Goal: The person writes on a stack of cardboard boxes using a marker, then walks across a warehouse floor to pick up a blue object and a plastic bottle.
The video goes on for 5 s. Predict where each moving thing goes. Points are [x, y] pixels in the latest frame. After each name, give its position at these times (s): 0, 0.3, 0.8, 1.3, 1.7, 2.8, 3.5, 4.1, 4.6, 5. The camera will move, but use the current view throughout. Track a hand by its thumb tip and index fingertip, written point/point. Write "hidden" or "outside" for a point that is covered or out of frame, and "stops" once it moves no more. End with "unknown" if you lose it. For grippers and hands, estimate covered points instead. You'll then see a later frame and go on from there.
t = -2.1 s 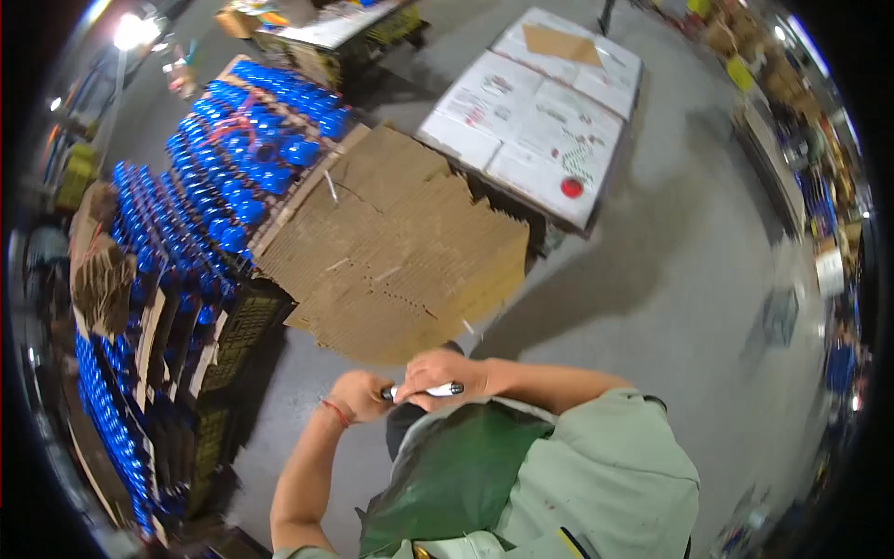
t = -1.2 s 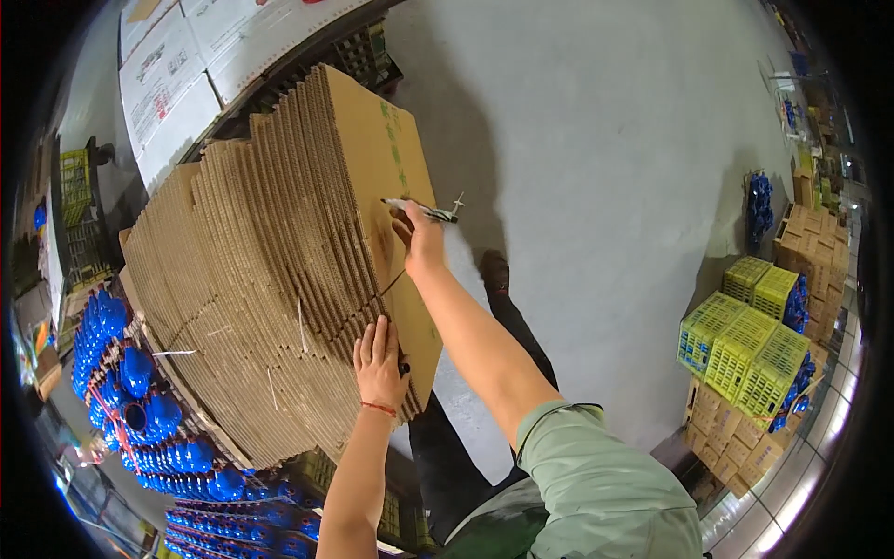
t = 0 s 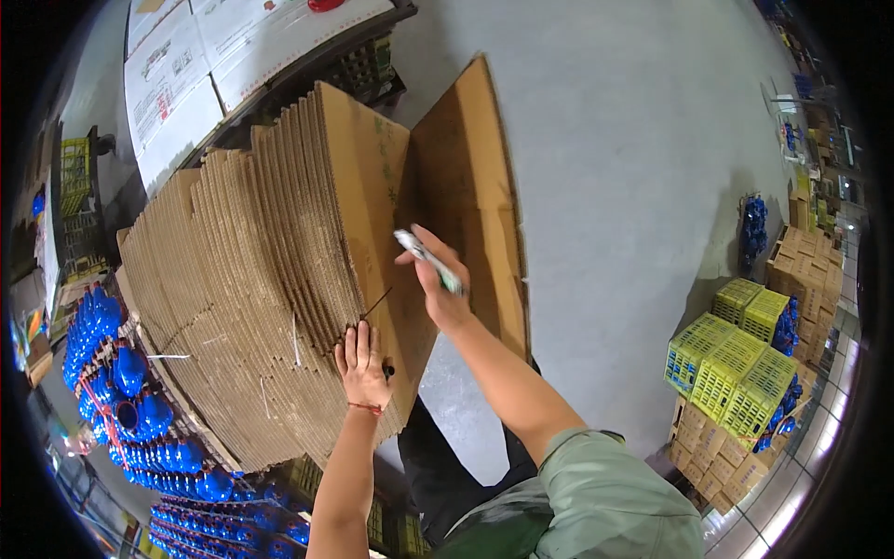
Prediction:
white marker pen: [427, 260] [396, 242] [397, 241] [402, 241] [392, 242] [382, 240] [396, 253] [379, 237] [405, 237] [364, 248]
black marker cap: [388, 370] [392, 371] [402, 373] [383, 379] [379, 380] [372, 377] [373, 377] [374, 378] [366, 382] [372, 375]
flattened cardboard box: hidden hidden hidden hidden hidden [362, 257] [425, 234] [438, 225] [438, 225] hidden
flattened cardboard box: hidden hidden hidden hidden hidden hidden [352, 258] [352, 258] [375, 258] [430, 233]
right hand: [417, 262]/[415, 236] [390, 233]/[376, 232] [371, 245]/[382, 229] [395, 233]/[385, 225] [391, 235]/[381, 234] [380, 234]/[369, 233] [374, 260]/[379, 238] [381, 227]/[374, 230] [385, 248]/[393, 231] [366, 241]/[355, 237]

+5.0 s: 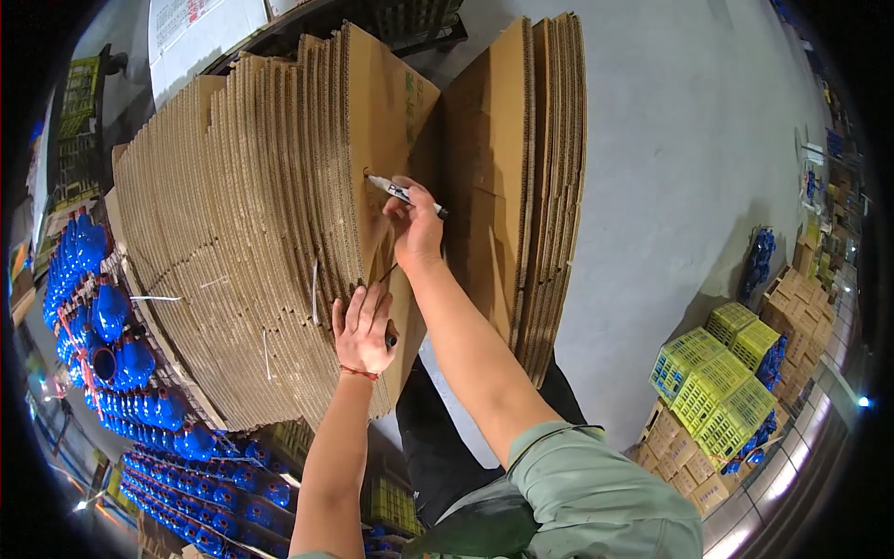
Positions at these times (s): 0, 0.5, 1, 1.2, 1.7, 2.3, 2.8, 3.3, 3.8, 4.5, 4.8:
white marker pen: [407, 196] [398, 199] [408, 209] [400, 198] [375, 206] [389, 208] [413, 203] [395, 201] [440, 212] [386, 200] [354, 212]
black marker cap: [391, 340] [390, 346] [388, 345] [390, 341] [387, 344] [365, 352] [367, 350] [362, 353] stops
flattened cardboard box: hidden hidden [380, 214] [380, 214] [380, 214] [392, 213] [470, 202] [470, 202] [470, 202] hidden hidden
flattened cardboard box: hidden hidden hidden hidden hidden hidden [373, 221] [373, 221] [422, 220] [470, 206] [470, 206]
left hand: [387, 326]/[387, 297] [390, 331]/[389, 300] [394, 326]/[385, 297] [394, 323]/[386, 294] [393, 328]/[383, 297] [377, 338]/[376, 304] [368, 335]/[373, 307] [364, 338]/[367, 309] stops
right hand: [411, 189]/[397, 181] [366, 201]/[382, 188] [404, 204]/[392, 191] [399, 189]/[383, 187] [343, 218]/[364, 197] [341, 234]/[378, 198] [417, 198]/[406, 187] [396, 192]/[388, 193] [416, 221]/[428, 199] [388, 188]/[379, 189] [321, 229]/[343, 204]

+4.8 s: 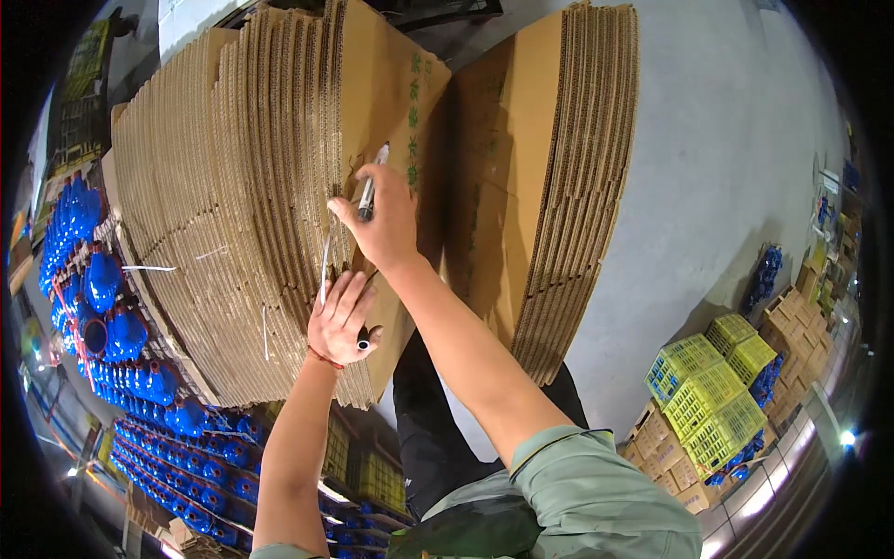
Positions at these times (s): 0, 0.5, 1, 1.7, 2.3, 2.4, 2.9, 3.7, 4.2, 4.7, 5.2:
white marker pen: [373, 183] [391, 185] [402, 189] [417, 203] [385, 194] [375, 187] [456, 220] [342, 189] [367, 211] [368, 192] [362, 199]
black marker cap: [363, 341] [363, 337] [367, 336] [339, 332] [333, 337] [333, 337] [333, 333] [332, 335] [333, 336] [332, 338] [324, 335]
flattened cardboard box: [387, 193] [494, 189] [494, 189] hidden hidden hidden hidden hidden hidden hidden hidden
flattened cardboard box: hidden [374, 195] [374, 195] [494, 190] [482, 180] [482, 180] hidden hidden hidden hidden hidden
flattened cardboard box: hidden hidden hidden [363, 205] [363, 205] [363, 205] [453, 201] [467, 195] hidden hidden hidden
left hand: [378, 324]/[372, 288] [373, 319]/[368, 286] [374, 317]/[370, 286] [348, 322]/[349, 285] [343, 323]/[345, 290] [343, 324]/[345, 290] [338, 319]/[339, 285] [338, 318]/[340, 284] [340, 321]/[341, 287] [338, 321]/[341, 290] [339, 316]/[325, 279]
right hand: [333, 200]/[361, 174] [393, 178]/[382, 170] [399, 176]/[390, 176] [416, 198]/[406, 182] [388, 183]/[377, 184] [355, 184]/[357, 179] [425, 230]/[439, 202] [307, 200]/[332, 179] [356, 209]/[355, 191] [374, 184]/[360, 186] [332, 209]/[353, 184]

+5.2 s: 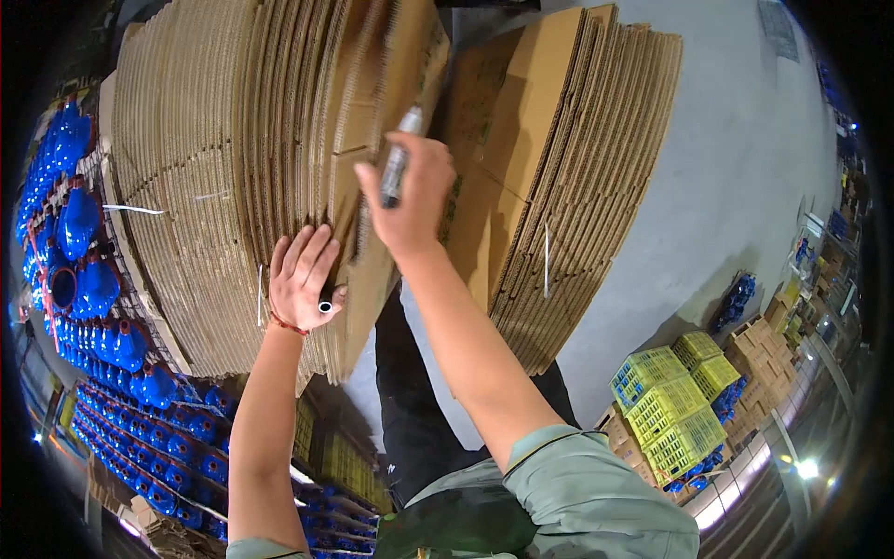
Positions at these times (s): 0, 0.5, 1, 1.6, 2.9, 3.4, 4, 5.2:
white marker pen: [400, 158] [380, 154] [367, 151] [410, 175] [411, 177] [361, 147] [370, 150] [306, 140]
black marker cap: [326, 303] [330, 296] [326, 301] [312, 302] [310, 302] [308, 304] [302, 313] [302, 306]
flattened cardboard box: [384, 175] [480, 164] [480, 164] hidden hidden hidden hidden hidden
flattened cardboard box: hidden [358, 167] [358, 167] [473, 185] hidden hidden hidden hidden
flattened cardboard box: hidden hidden hidden [348, 162] [456, 163] [459, 154] [459, 154] hidden
flattened cardboard box: hidden hidden hidden hidden [330, 161] [330, 161] [344, 164] [445, 150]
left hand: [343, 284]/[335, 241] [338, 278]/[335, 241] [333, 282]/[333, 244] [317, 287]/[323, 252] [317, 285]/[316, 252] [311, 286]/[314, 252] [321, 295]/[316, 255] [316, 291]/[308, 249]
right hand: [363, 164]/[394, 140] [385, 144]/[368, 136] [338, 148]/[348, 140] [411, 173]/[403, 146] [404, 163]/[407, 138] [369, 136]/[352, 136] [335, 166]/[356, 140] [269, 164]/[296, 134]

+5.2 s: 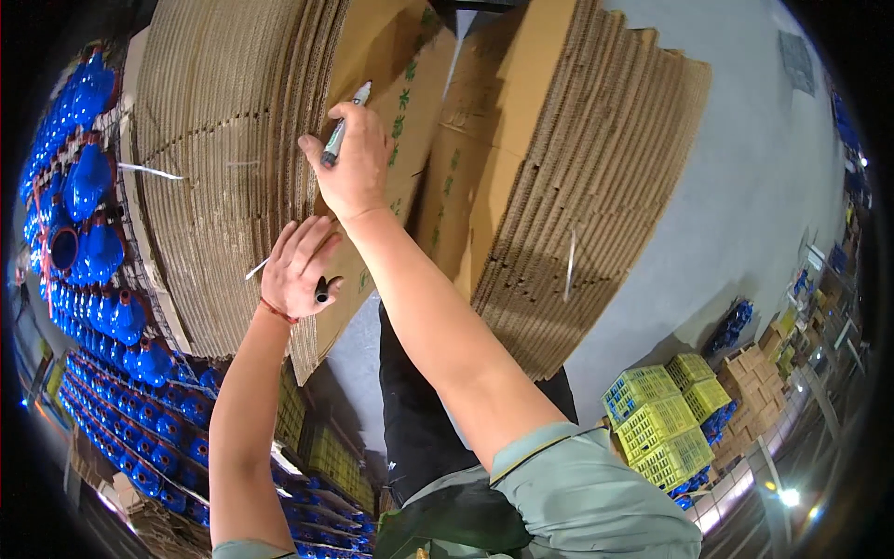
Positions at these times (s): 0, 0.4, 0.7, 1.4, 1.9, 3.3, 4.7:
white marker pen: [345, 124] [444, 159] [373, 154] [354, 125] [360, 150] [348, 159] [341, 122]
black marker cap: [321, 292] [304, 286] [304, 287] [293, 290] [297, 285] [295, 282] [290, 282]
flattened cardboard box: [377, 154] [465, 176] [473, 159] [473, 159] hidden hidden hidden
flattened cardboard box: hidden [352, 160] [352, 160] [352, 167] [464, 169] hidden hidden
left hand: [337, 278]/[334, 235] [306, 272]/[316, 235] [306, 271]/[318, 236] [310, 271]/[308, 228] [304, 268]/[305, 229] [296, 263]/[300, 231] [299, 261]/[293, 228]
right hand: [304, 144]/[336, 117] [415, 155]/[424, 126] [375, 144]/[362, 139] [320, 143]/[349, 118] [369, 140]/[353, 135] [357, 146]/[343, 142] [351, 114]/[340, 111]

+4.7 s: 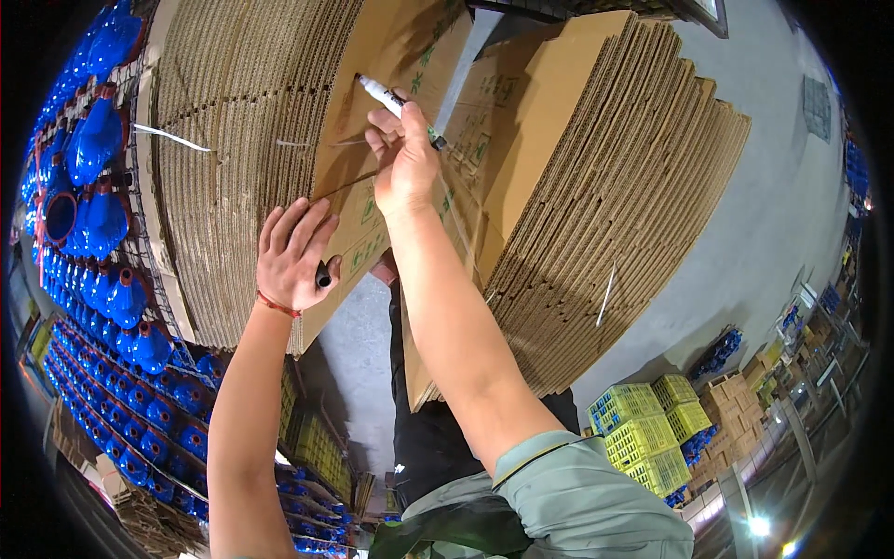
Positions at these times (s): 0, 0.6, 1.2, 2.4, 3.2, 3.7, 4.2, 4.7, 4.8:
white marker pen: [401, 110] [388, 82] [506, 110] [401, 73] [397, 83] [368, 63] [375, 87] [374, 93] [383, 78]
black marker cap: [323, 277] [316, 281] [292, 253] stops
flattened cardboard box: [367, 147] [367, 147] [496, 186] [494, 143] hidden hidden hidden hidden hidden
flattened cardboard box: hidden hidden [371, 128] [364, 133] [496, 142] [496, 142] hidden hidden hidden
flattened cardboard box: hidden hidden hidden hidden [351, 129] [373, 132] [483, 135] stops
left hand: [334, 254]/[331, 218] [329, 260]/[323, 216] [301, 235]/[299, 186] stops
right hand: [416, 105]/[400, 99] [342, 76]/[368, 64] [493, 104]/[495, 77] [365, 85]/[401, 51] [400, 70]/[387, 66] [322, 75]/[364, 44] [384, 75]/[368, 71] [381, 75]/[372, 74] [352, 65]/[359, 57]

